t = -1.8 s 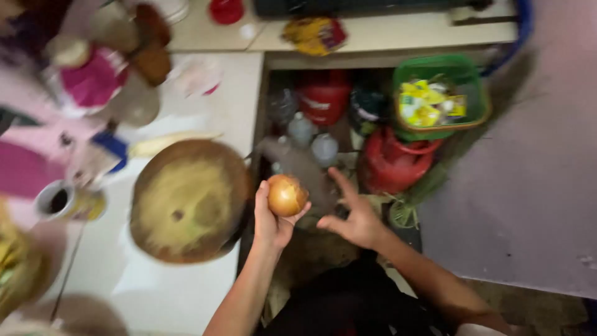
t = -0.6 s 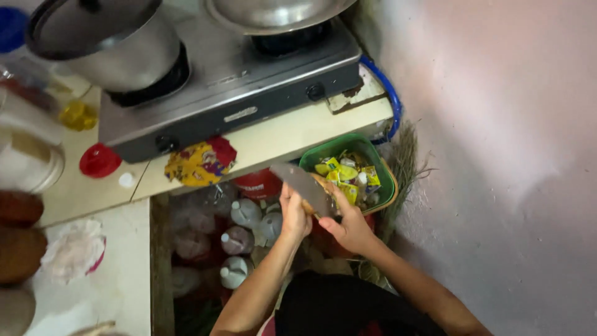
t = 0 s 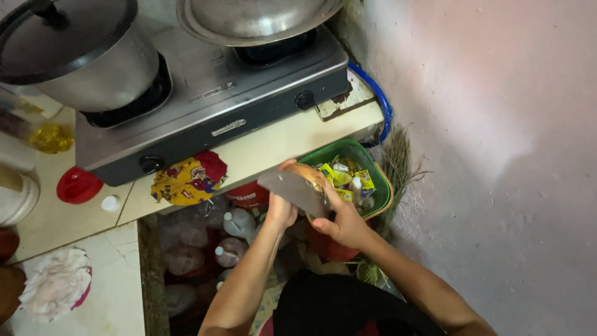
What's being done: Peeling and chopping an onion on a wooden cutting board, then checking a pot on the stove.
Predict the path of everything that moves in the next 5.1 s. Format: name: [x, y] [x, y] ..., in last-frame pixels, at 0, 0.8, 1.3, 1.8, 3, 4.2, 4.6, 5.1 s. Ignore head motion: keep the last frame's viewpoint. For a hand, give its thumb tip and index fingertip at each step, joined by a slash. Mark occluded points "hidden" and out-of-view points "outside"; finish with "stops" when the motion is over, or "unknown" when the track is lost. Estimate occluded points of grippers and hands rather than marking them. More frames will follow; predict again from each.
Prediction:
onion: [308, 177] [302, 194] [309, 205] [323, 204] [309, 189] [307, 198] [313, 193] [317, 192]
large kitchen knife with black handle: [300, 194] [325, 183] [323, 189] [339, 171] [288, 214] [324, 171] [327, 179] [338, 167]
left hand: [290, 171]/[292, 160] [298, 184]/[300, 167] [305, 184]/[313, 188] [312, 188]/[324, 191] [296, 184]/[310, 183] [297, 183]/[294, 187] [300, 181]/[300, 182] [303, 178]/[314, 179]
right hand: [314, 222]/[321, 179] [343, 198]/[323, 185] [350, 198]/[344, 242] [346, 181]/[343, 191] [299, 238]/[320, 191] [333, 189]/[345, 176] [343, 198]/[337, 187] [351, 190]/[346, 175]

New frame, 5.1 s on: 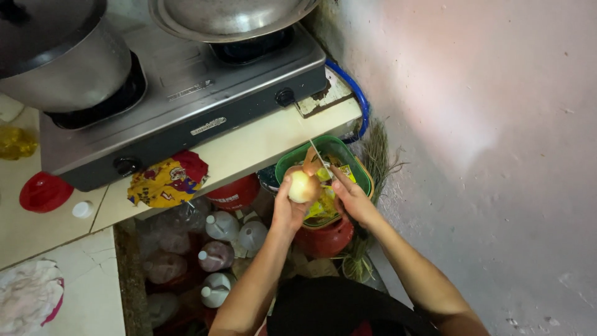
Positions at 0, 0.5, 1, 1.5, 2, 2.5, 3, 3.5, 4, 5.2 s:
onion: [302, 187] [296, 188] [300, 187] [294, 194] [295, 193] [287, 191] [291, 187] [278, 184] [296, 183] [301, 175]
large kitchen knife with black handle: [322, 161] [308, 177] [294, 193] [321, 164] [294, 195] [291, 191] [285, 196] [282, 178] [309, 166] [292, 170]
left hand: [288, 173]/[299, 174] [299, 189]/[281, 175] [301, 192]/[290, 181] [288, 194]/[286, 177] [292, 189]/[290, 181] [293, 196]/[279, 175] [292, 200]/[285, 181] [300, 196]/[272, 167] [316, 200]/[287, 165] [293, 173]/[291, 173]
right hand: [335, 182]/[330, 169] [323, 196]/[317, 180] [314, 217]/[311, 183] [337, 181]/[324, 176] [320, 215]/[310, 187] [307, 210]/[299, 182] [300, 221]/[301, 184] [294, 198]/[297, 169] [313, 176]/[304, 183] [301, 195]/[311, 165]

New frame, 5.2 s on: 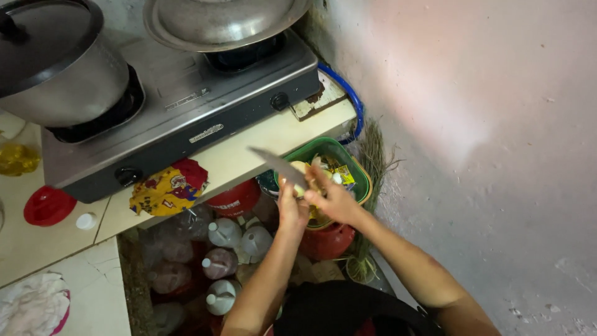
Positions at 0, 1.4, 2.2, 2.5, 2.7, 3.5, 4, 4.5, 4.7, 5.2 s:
large kitchen knife with black handle: [289, 172] [290, 172] [288, 177] [300, 159] [306, 155] [296, 166] [309, 150] [303, 160] [289, 177] [286, 183]
left hand: [291, 176]/[289, 176] [290, 177]/[283, 178] [294, 175]/[292, 172] [300, 181]/[296, 177] [301, 176]/[292, 169] [289, 177]/[276, 174] [283, 181]/[292, 178] [291, 176]/[290, 172] [295, 180]/[289, 174] [295, 190]/[293, 182]
right hand: [299, 195]/[307, 166] [302, 193]/[301, 169] [303, 195]/[307, 168] [305, 183]/[309, 168] [320, 174]/[323, 156] [309, 182]/[303, 171] [322, 167]/[316, 167] [315, 180]/[321, 163] [303, 201]/[306, 167] [303, 206]/[301, 176]

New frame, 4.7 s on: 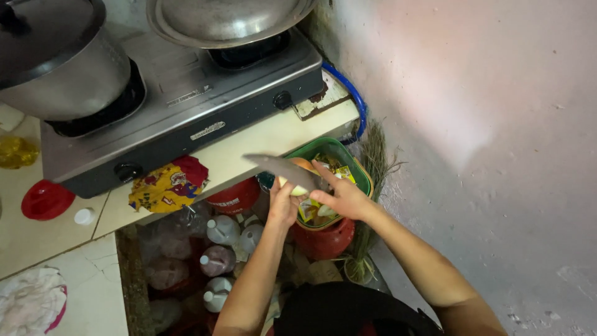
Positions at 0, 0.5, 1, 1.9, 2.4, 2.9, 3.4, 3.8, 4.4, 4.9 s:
onion: [297, 178] [298, 184] [297, 183] [294, 183] [296, 178] [297, 184] [304, 192] [304, 185] [304, 176] [315, 186]
large kitchen knife with black handle: [292, 174] [289, 179] [313, 152] [315, 149] [285, 190] [287, 188] [310, 151] [308, 161] [291, 187] [326, 146]
left hand: [297, 177]/[291, 171] [297, 187]/[295, 179] [296, 187]/[296, 175] [284, 182]/[294, 176] [296, 182]/[297, 176] [296, 178]/[300, 178] [306, 190]/[304, 179] [314, 186]/[298, 171] [326, 191]/[307, 173] [325, 204]/[309, 169]
right hand: [306, 198]/[309, 164] [306, 203]/[304, 173] [328, 169]/[330, 161] [331, 168]/[328, 158] [311, 212]/[309, 171] [313, 207]/[308, 175] [325, 172]/[324, 156] [318, 183]/[328, 154] [312, 207]/[314, 176] [333, 167]/[334, 157]

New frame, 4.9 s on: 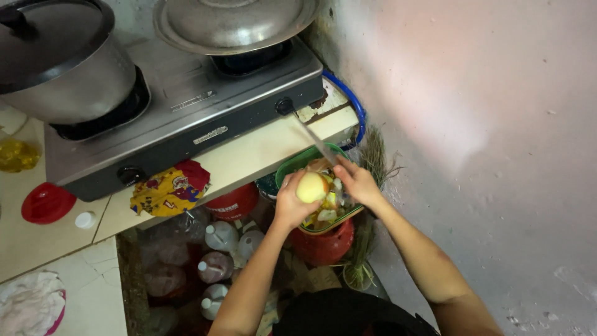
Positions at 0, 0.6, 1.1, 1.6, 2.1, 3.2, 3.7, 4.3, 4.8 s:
onion: [312, 188] [309, 175] [306, 182] [299, 179] [301, 172] [291, 163] [295, 166] [296, 174] [280, 177]
large kitchen knife with black handle: [323, 148] [297, 175] [312, 158] [300, 164] [288, 174] [317, 153] [322, 138] [318, 139] [317, 151]
left hand: [321, 205]/[306, 172] [315, 186]/[299, 168] [319, 194]/[294, 171] [315, 181]/[293, 166] [306, 192]/[296, 176] [283, 160]/[290, 161] [278, 162]/[295, 170] [285, 171]/[299, 175] [279, 172]/[275, 177]
right hand: [329, 168]/[330, 159] [314, 199]/[321, 168] [321, 176]/[320, 170] [312, 191]/[319, 162] [305, 200]/[313, 166] [327, 168]/[335, 167] [316, 173]/[343, 139] [320, 182]/[333, 140] [331, 186]/[340, 145]

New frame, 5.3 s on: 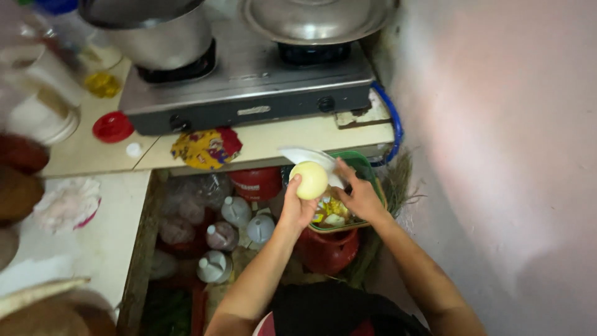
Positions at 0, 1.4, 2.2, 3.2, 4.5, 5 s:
onion: [309, 180] outside outside outside outside outside
large kitchen knife with black handle: [322, 165] hidden outside outside outside outside
left hand: [299, 173]/[308, 169] outside outside outside outside outside

